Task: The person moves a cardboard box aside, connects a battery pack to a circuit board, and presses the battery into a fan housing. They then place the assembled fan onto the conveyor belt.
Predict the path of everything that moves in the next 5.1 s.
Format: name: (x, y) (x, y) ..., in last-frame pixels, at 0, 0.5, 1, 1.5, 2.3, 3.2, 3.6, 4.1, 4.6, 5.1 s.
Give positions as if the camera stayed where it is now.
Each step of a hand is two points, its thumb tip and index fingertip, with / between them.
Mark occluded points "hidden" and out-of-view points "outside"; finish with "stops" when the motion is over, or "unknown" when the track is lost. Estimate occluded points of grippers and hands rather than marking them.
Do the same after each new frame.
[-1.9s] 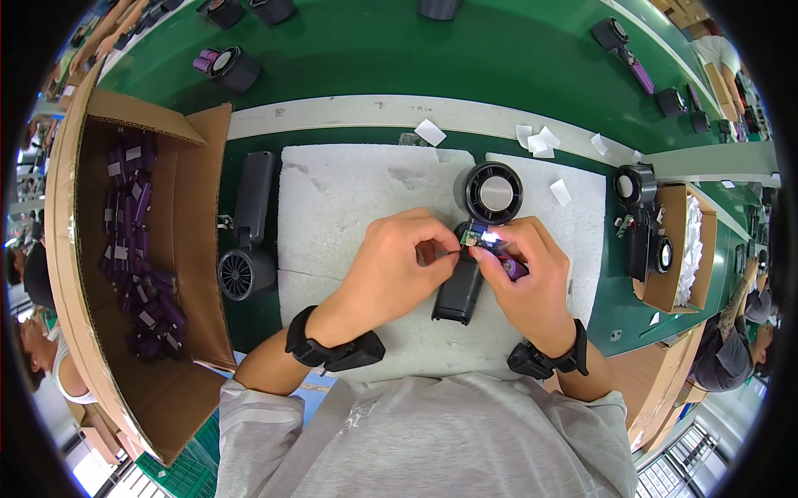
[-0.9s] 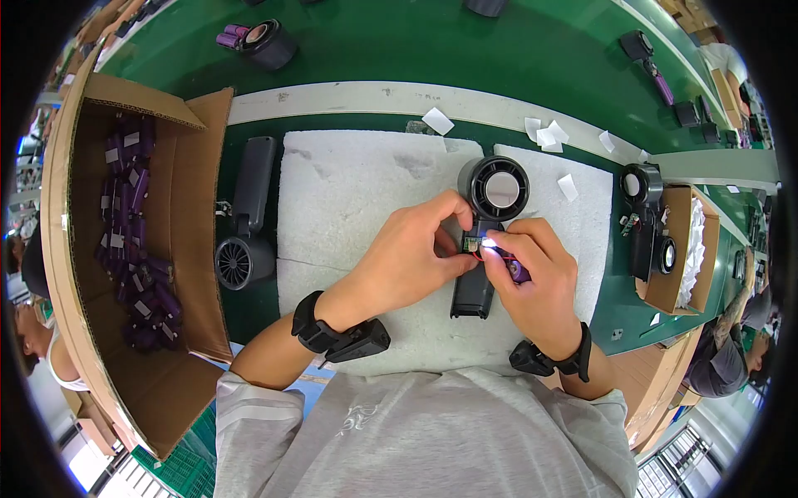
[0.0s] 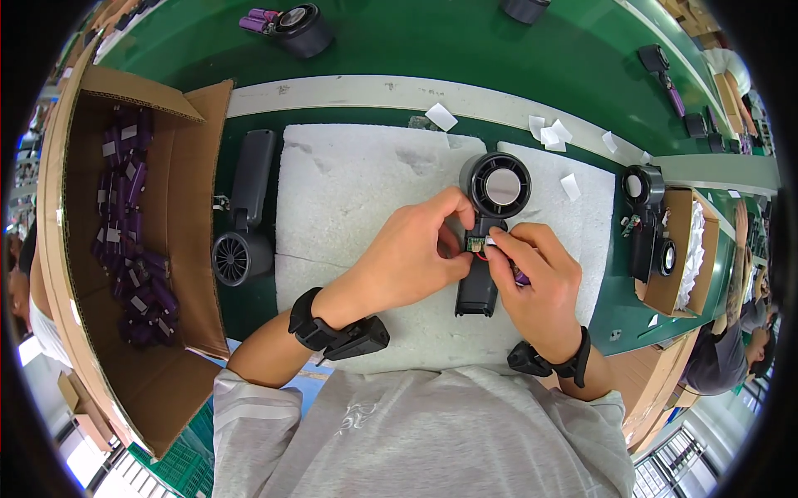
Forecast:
black handheld fan housing: (487, 229) (486, 228) (487, 226) (481, 234) (468, 251) (451, 270) (442, 266) (453, 246) (471, 240) (457, 240)
purple battery pack: (520, 275) (522, 275) (524, 276) (526, 265) (523, 257) (524, 254) (531, 253) (526, 256) (515, 320) (496, 309)
small green circuit board: (479, 243) (480, 244) (481, 245) (482, 240) (485, 234) (490, 229) (488, 227) (481, 230) (475, 239) hidden
white adhesive backing paper: hidden hidden hidden hidden (532, 280) (519, 291) (561, 205) (592, 96) stops
left hand: (461, 261)/(463, 230) (464, 261)/(468, 233) (466, 260)/(473, 233) (478, 251)/(500, 244) (474, 248)/(497, 232) (480, 242)/(501, 228) (476, 244)/(496, 224) (475, 247)/(494, 228) (474, 251)/(495, 228) (473, 255)/(495, 229)
right hand: (496, 251)/(497, 234) (498, 250)/(499, 233) (499, 251)/(498, 234) (500, 261)/(513, 229) (540, 268)/(542, 262) (545, 262)/(546, 255) (584, 209)/(583, 195) (524, 270)/(522, 224) (523, 358)/(500, 268) (502, 340)/(499, 261)

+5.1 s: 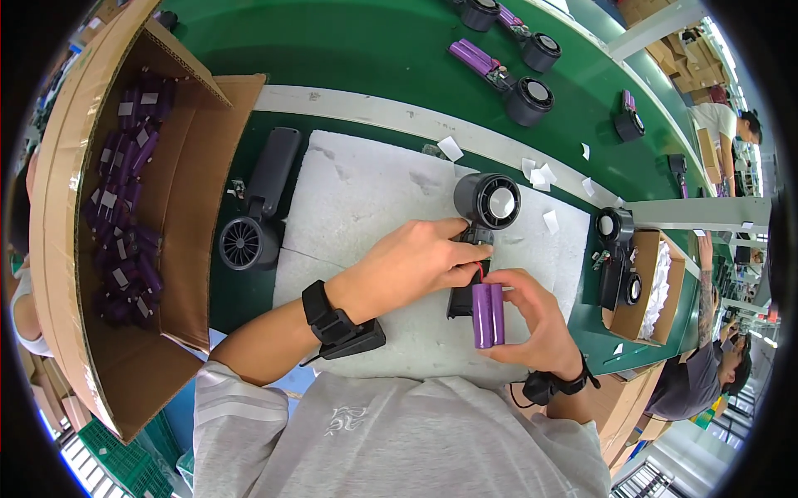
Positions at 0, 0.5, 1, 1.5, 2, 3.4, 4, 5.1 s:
black handheld fan housing: (478, 239) (477, 238) (477, 239) (481, 235) (557, 45) stops
purple battery pack: (487, 315) (467, 299) (467, 291) (467, 286) (558, 70) stops
black handheld fan housing: (471, 9) (471, 9) (471, 9) (471, 9) (471, 9) (460, 280) (475, 280) (487, 260)
left hand: (463, 273)/(485, 251) (463, 270)/(486, 252) (458, 272)/(484, 249) (461, 281)/(487, 250) (454, 218)/(464, 177) (503, 250)/(493, 227) (506, 262)/(503, 238) (446, 288)/(469, 272)
right hand: (483, 352)/(486, 279) (461, 328)/(475, 280) (465, 319)/(475, 285) (464, 315)/(472, 262) (496, 130)/(499, 82) (295, 268)/(275, 245) (159, 257)/(152, 228) (476, 283)/(483, 277)

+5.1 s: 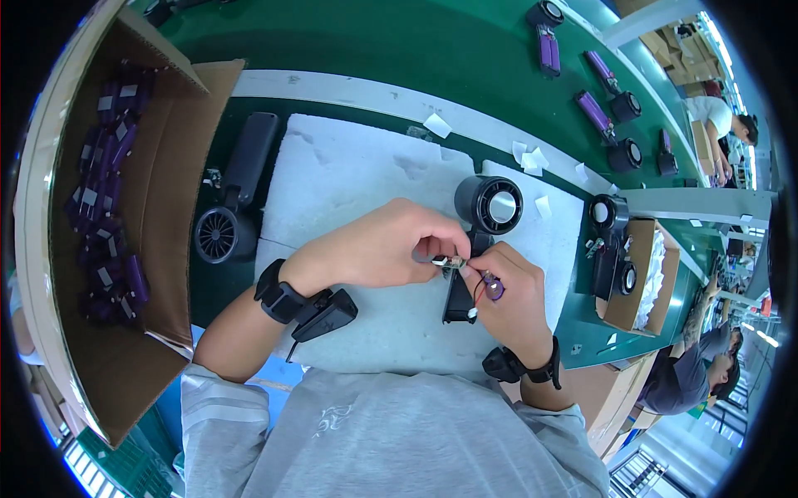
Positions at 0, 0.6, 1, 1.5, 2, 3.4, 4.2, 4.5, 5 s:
purple battery pack: (494, 288) (512, 285) (503, 282) (506, 281) (500, 284) (493, 288) (498, 278) stops
small green circuit board: (449, 261) (443, 261) (440, 252) (436, 240) (440, 253) (457, 245) (472, 247) stops
left hand: (433, 277)/(458, 259) (441, 282)/(454, 271) (459, 267)/(449, 258) (465, 252)/(455, 258) (438, 264)/(456, 260) (443, 260)/(465, 239) stops
right hand: (466, 271)/(473, 265) (480, 260)/(486, 253) (474, 265)/(479, 257) (470, 265)/(474, 256) (462, 274)/(463, 264) (458, 269)/(462, 267) (469, 261)/(484, 230) (470, 261)/(481, 231) (468, 264)/(477, 234)

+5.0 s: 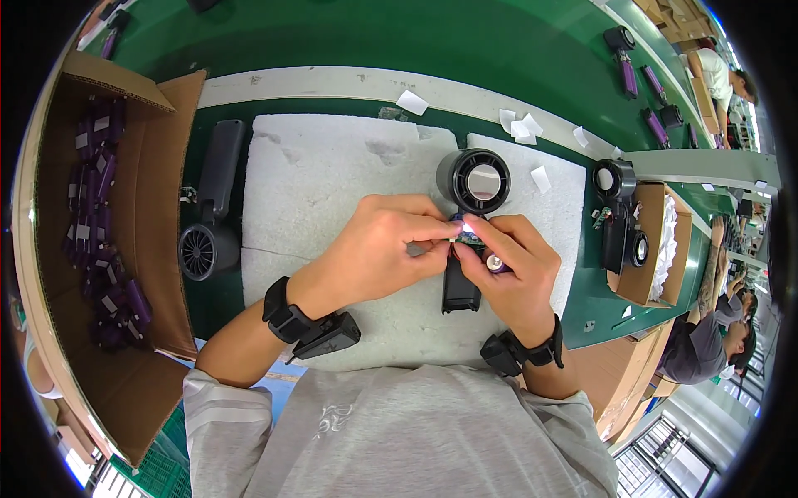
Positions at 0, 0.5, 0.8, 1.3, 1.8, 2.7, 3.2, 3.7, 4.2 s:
black handheld fan housing: (469, 224) (471, 228) (473, 227) (471, 226) (471, 226) (456, 209) stops
purple battery pack: (496, 263) (508, 271) (511, 270) (508, 269) (508, 270) (500, 254) (490, 250) stops
small green circuit board: (466, 233) (467, 249) (469, 246) (465, 240) (463, 242) (454, 224) stops
right hand: (462, 249)/(467, 217) (478, 262)/(481, 241) (480, 256)/(482, 238) (477, 248)/(479, 234) (476, 245)/(478, 231) (512, 268)/(511, 245) (492, 270)/(498, 263) (494, 265)/(499, 258) (497, 262)/(501, 253)

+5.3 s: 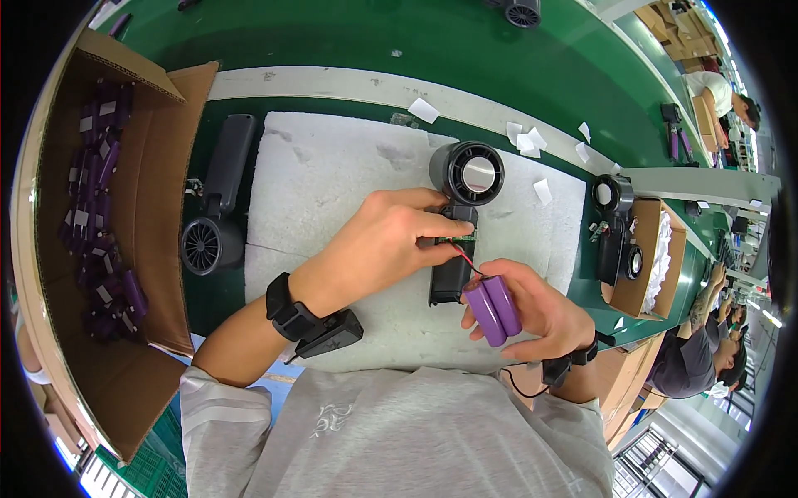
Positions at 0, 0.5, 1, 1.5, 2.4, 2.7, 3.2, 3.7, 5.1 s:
black handheld fan housing: (460, 218) (454, 219) (457, 218) (458, 222) (438, 199) outside stops
purple battery pack: (493, 310) (460, 296) (450, 280) (451, 277) (431, 261) outside stops
black handheld fan housing: (614, 222) (614, 222) (614, 222) (614, 222) (614, 222) (614, 222) (609, 228) (501, 222) (398, 301)
small green circuit board: (598, 229) (598, 229) (598, 229) (598, 229) (598, 229) (597, 231) (594, 234) (445, 248) hidden
left hand: (444, 251)/(465, 228) (444, 253)/(467, 229) (432, 247)/(467, 227) (435, 246)/(467, 224) (443, 233)/(463, 189) (437, 197)/(446, 160) (433, 198)/(441, 175) (469, 234)/(468, 199) (457, 227)/(475, 206)
right hand: (497, 355)/(475, 269) (466, 334)/(469, 262) (449, 311)/(459, 276) (451, 305)/(461, 279) (460, 268)/(461, 212) (482, 99)/(494, 56) (597, 205)/(610, 169) (516, 175)/(532, 122) (202, 352)/(176, 284)

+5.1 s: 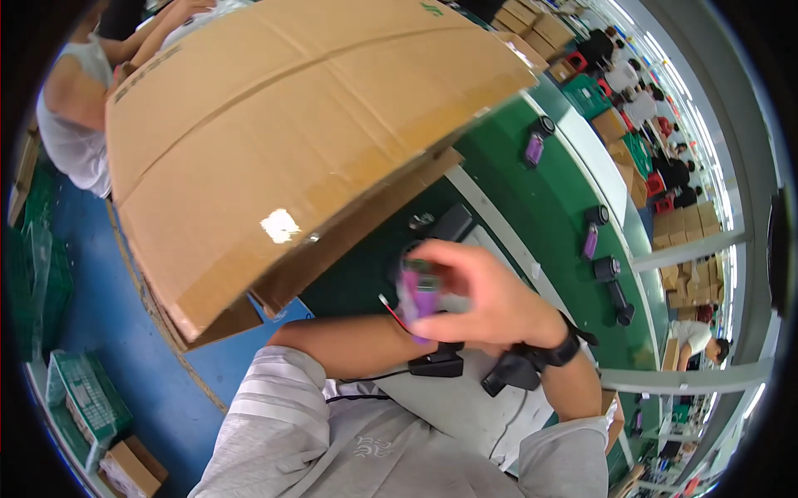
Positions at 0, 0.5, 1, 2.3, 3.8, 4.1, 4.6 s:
black handheld fan housing: (499, 373) (536, 356) (525, 357) stops
purple battery pack: (420, 296) (577, 362) (522, 389) (504, 390) (530, 387) (535, 387) (524, 388)
left hand: (526, 354)/(534, 348) (506, 365)/(519, 354) (497, 365)/(509, 357) (497, 366)/(511, 368) (518, 364)/(512, 361) (514, 367)/(510, 362) (507, 367)/(515, 361)
right hand: (420, 330)/(404, 268) (568, 373)/(576, 339) (505, 373)/(520, 371) (494, 379)/(508, 374) (510, 377)/(519, 368) (513, 376)/(522, 366) (507, 372)/(513, 364)

